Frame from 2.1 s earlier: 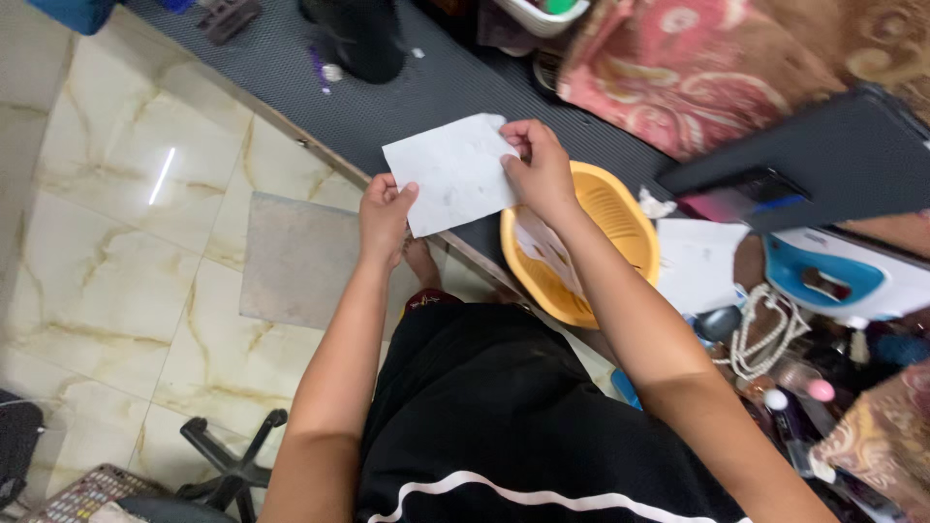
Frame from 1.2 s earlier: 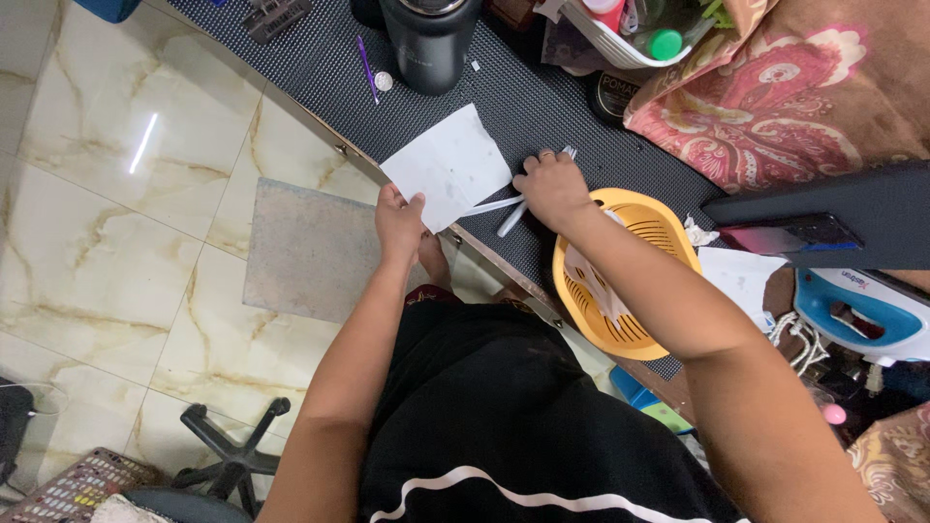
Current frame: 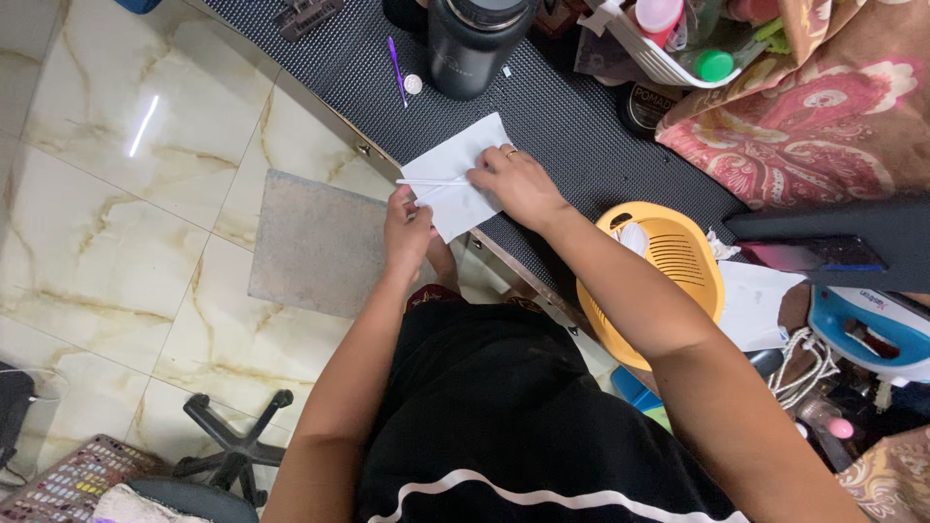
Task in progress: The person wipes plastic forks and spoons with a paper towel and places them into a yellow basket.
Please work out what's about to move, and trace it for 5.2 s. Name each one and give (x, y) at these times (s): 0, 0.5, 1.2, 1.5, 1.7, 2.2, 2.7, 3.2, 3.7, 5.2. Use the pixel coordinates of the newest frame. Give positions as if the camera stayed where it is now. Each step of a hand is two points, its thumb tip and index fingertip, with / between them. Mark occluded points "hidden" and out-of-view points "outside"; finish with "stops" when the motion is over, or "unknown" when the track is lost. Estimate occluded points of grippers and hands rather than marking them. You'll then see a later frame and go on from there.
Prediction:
flat white paper napkin: (458, 177) (456, 178) (464, 177) (471, 170) (487, 163) (547, 158) stops
bunch of white plastic cutlery: (456, 180) (458, 179) (462, 175) (466, 173) (478, 166) (539, 155) (548, 158) (565, 169) (556, 165) (556, 165)
small crumpled white tissue: (722, 247) (722, 247) (722, 247) (722, 247) (722, 247) (722, 247) (722, 247) (722, 247) (722, 250) (703, 244)
left hand: (428, 206)/(410, 186) (413, 204)/(410, 189) (421, 204)/(415, 196) (421, 204)/(417, 196) (432, 191)/(427, 181) (492, 152)/(490, 142) (526, 160)/(534, 133) (562, 184)/(568, 171) (654, 293)/(656, 278) (651, 279)/(660, 264)
right hand: (490, 187)/(473, 179) (488, 174)/(481, 161) (499, 138)/(507, 128) (516, 131)/(525, 126) (540, 134)/(548, 129) (618, 146)/(619, 137) (664, 204)/(681, 199) (673, 257)/(678, 240) (733, 261)/(732, 244) (710, 249)/(715, 247)

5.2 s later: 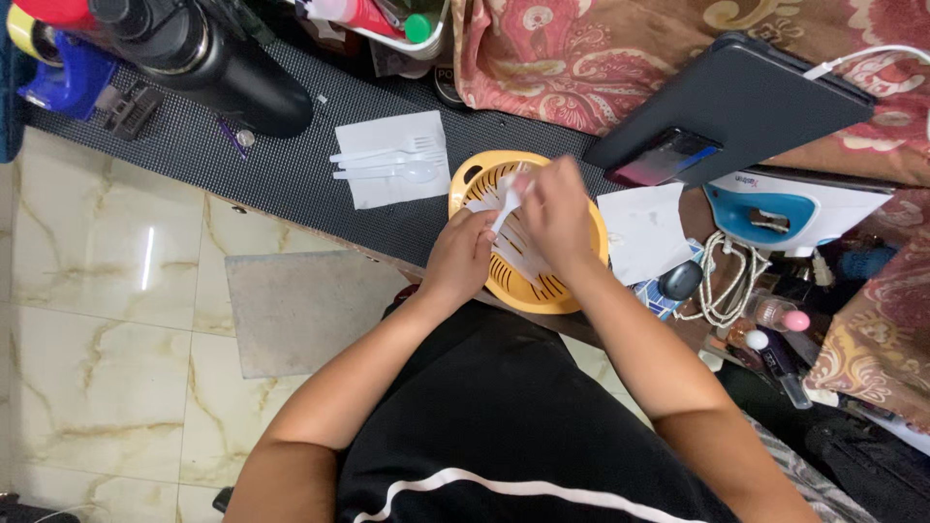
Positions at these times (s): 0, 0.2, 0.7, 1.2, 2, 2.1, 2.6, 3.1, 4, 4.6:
small crumpled white tissue: (522, 183) (552, 159) (532, 222) (524, 219) (533, 195) (519, 200) (511, 234) (531, 206) (531, 246) (540, 212)
white plastic fork: (504, 212) (503, 204) (519, 217) (507, 255) (534, 196) (524, 188) (522, 181) (513, 186) (503, 170) (530, 188)
left hand: (489, 232)/(497, 216) (485, 228)/(489, 211) (492, 238)/(501, 230) (508, 246)/(515, 240) (519, 269)/(529, 222) (519, 258)/(525, 224) (508, 249)/(509, 216) (511, 255)/(515, 227) (503, 176)/(514, 177) (512, 183)/(537, 183)
right hand: (525, 185)/(528, 182) (558, 145)/(555, 146) (530, 210)/(526, 203) (535, 222)/(532, 215) (543, 204)/(539, 189) (530, 221)/(527, 208) (514, 243)/(513, 234) (519, 207)/(522, 204) (513, 248)/(518, 247) (526, 212)/(533, 203)

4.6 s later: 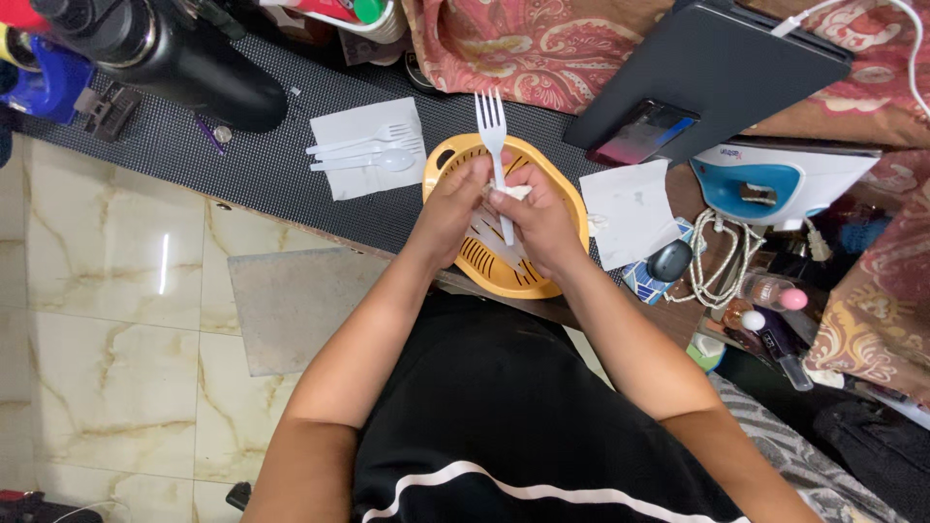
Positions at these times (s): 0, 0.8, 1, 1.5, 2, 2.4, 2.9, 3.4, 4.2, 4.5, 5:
small crumpled white tissue: (513, 193) (497, 184) (502, 197) (522, 185) (493, 182) (510, 161) (502, 201) (519, 181) (511, 171) (510, 184) (492, 190)
white plastic fork: (498, 169) (468, 171) (467, 167) (462, 167) (478, 201) (364, 157) (368, 151) hidden hidden hidden hidden
white plastic spoon: hidden hidden hidden hidden hidden hidden hidden (491, 174) (499, 192) (497, 195) (484, 200)
left hand: (479, 164)/(506, 164) (473, 167)/(479, 169) (466, 164)/(470, 167) (465, 169)/(464, 177) (477, 223)/(475, 221) (356, 167)/(361, 163) (355, 159)/(355, 142) (479, 205)/(479, 192) (483, 219)/(490, 219) (482, 224)/(490, 223) (467, 228)/(477, 228)
right hand: (495, 193)/(504, 184) (481, 183)/(494, 179) (486, 195)/(500, 191) (526, 188)/(533, 189) (489, 163)/(499, 160) (496, 160)/(504, 157) (500, 211)/(508, 196) (497, 184)/(503, 180) (519, 168)/(521, 161) (516, 188)/(514, 180) (494, 194)/(499, 189)

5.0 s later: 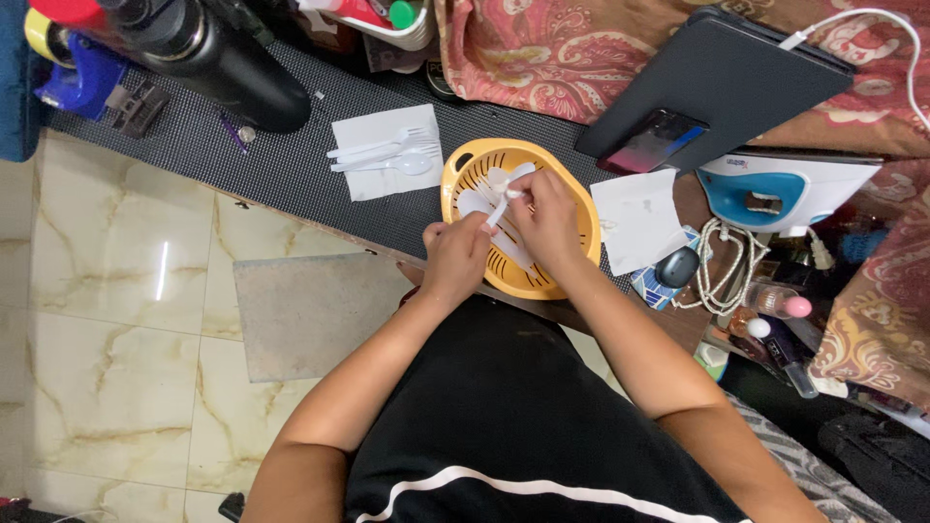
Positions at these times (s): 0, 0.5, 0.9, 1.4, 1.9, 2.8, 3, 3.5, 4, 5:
small crumpled white tissue: (511, 193) (494, 200) (521, 178) (492, 194) (506, 199) (521, 190) (514, 212) (542, 210) (518, 199) (549, 150)
white plastic spoon: (503, 202) (500, 199) (497, 204) (493, 194) (492, 186) (505, 169) (501, 169) (406, 130) (410, 160) hidden
left hand: (486, 229)/(495, 229) (481, 224)/(490, 228) (472, 231)/(477, 234) (478, 225)/(484, 222) (484, 170)/(476, 170) (498, 153)/(491, 164) (492, 148)/(486, 158) (423, 124)/(415, 123) (409, 156)/(405, 142) (508, 206)/(507, 199)
right hand: (513, 196)/(518, 192) (543, 170)/(505, 173) (515, 186)/(514, 168) (489, 200)/(485, 189) (491, 208)/(505, 190) (505, 184)/(515, 182) (500, 213)/(514, 209) (529, 213)/(540, 205) (518, 203)/(522, 190) (550, 166)/(560, 144)

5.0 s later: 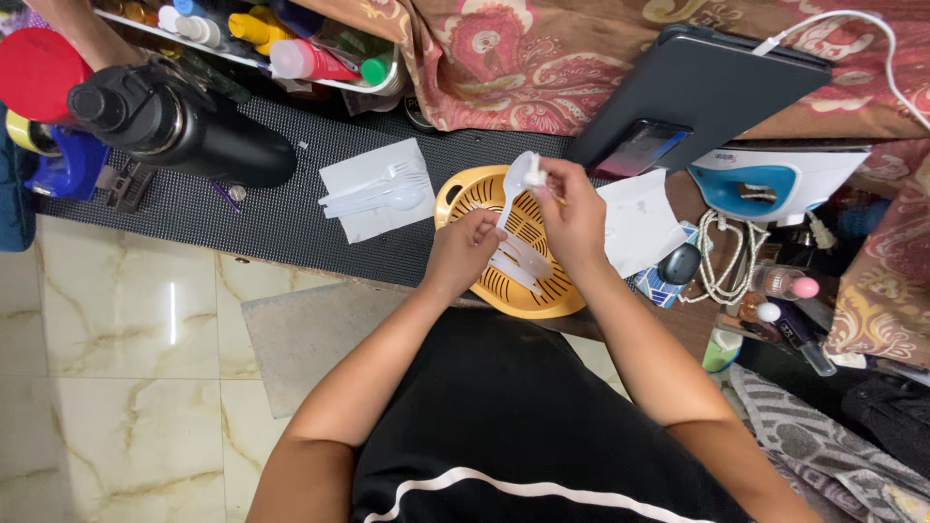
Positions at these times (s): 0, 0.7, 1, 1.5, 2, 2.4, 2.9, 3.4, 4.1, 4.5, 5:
small crumpled white tissue: (535, 174) (528, 187) (538, 183) (538, 182) (556, 158) (532, 174) (528, 172) (535, 161) (541, 167) (519, 165) (517, 164)
white plastic spoon: (509, 202) (522, 207) (527, 217) (529, 220) (523, 219) (521, 218) (516, 219) (518, 216) (512, 210) (515, 216) (511, 221)
left hand: (502, 233)/(500, 226) (514, 236)/(514, 222) (514, 244)/(515, 231) (515, 243)/(518, 231) (512, 251)/(511, 244) (507, 246)/(512, 237) (502, 245)/(505, 234) (500, 244)/(504, 233) (496, 239)/(504, 228) (504, 241)/(505, 234) (498, 248)/(498, 243)
right hand: (538, 190)/(545, 167) (531, 194)/(543, 193) (554, 188)/(553, 191) (549, 188)/(551, 183) (572, 155)/(576, 157) (543, 175)/(547, 171) (539, 172)/(542, 167) (553, 169)/(553, 162) (548, 183)/(552, 176) (536, 176)/(534, 169) (535, 171)/(533, 165)

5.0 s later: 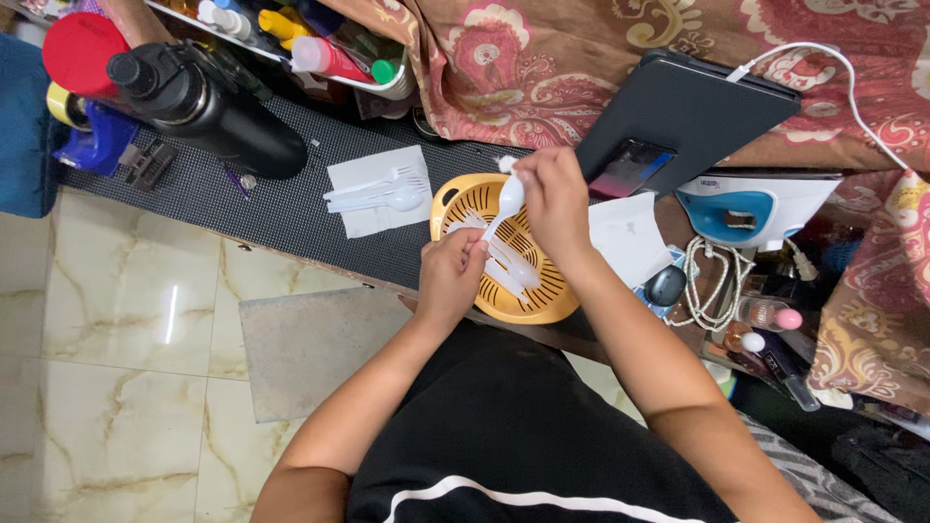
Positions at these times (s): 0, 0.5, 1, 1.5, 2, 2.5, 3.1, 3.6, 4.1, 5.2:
small crumpled white tissue: (507, 164) (505, 160) (506, 169) (551, 158) (484, 216) (488, 211) (497, 206) (511, 205) (515, 210) (506, 205)
white plastic spoon: (498, 218) (498, 214) (495, 218) (496, 212) (504, 205) (506, 203) (509, 201) (525, 196) (504, 187) (504, 213)
left hand: (485, 243)/(485, 239) (483, 239)/(483, 233) (478, 242)/(478, 234) (481, 239)/(488, 232) (488, 237)/(495, 237) (495, 239)/(502, 225) (499, 239)/(514, 219) (510, 237)/(528, 219) (506, 221)/(517, 203) (487, 203)/(487, 188)
right hand: (523, 173)/(522, 167) (525, 166)/(522, 161) (523, 176)/(518, 170) (562, 169)/(556, 158) (512, 232)/(498, 221) (504, 236)/(496, 223) (523, 226)/(510, 214) (535, 217)/(528, 211) (527, 230)/(520, 223) (501, 210)/(514, 199)

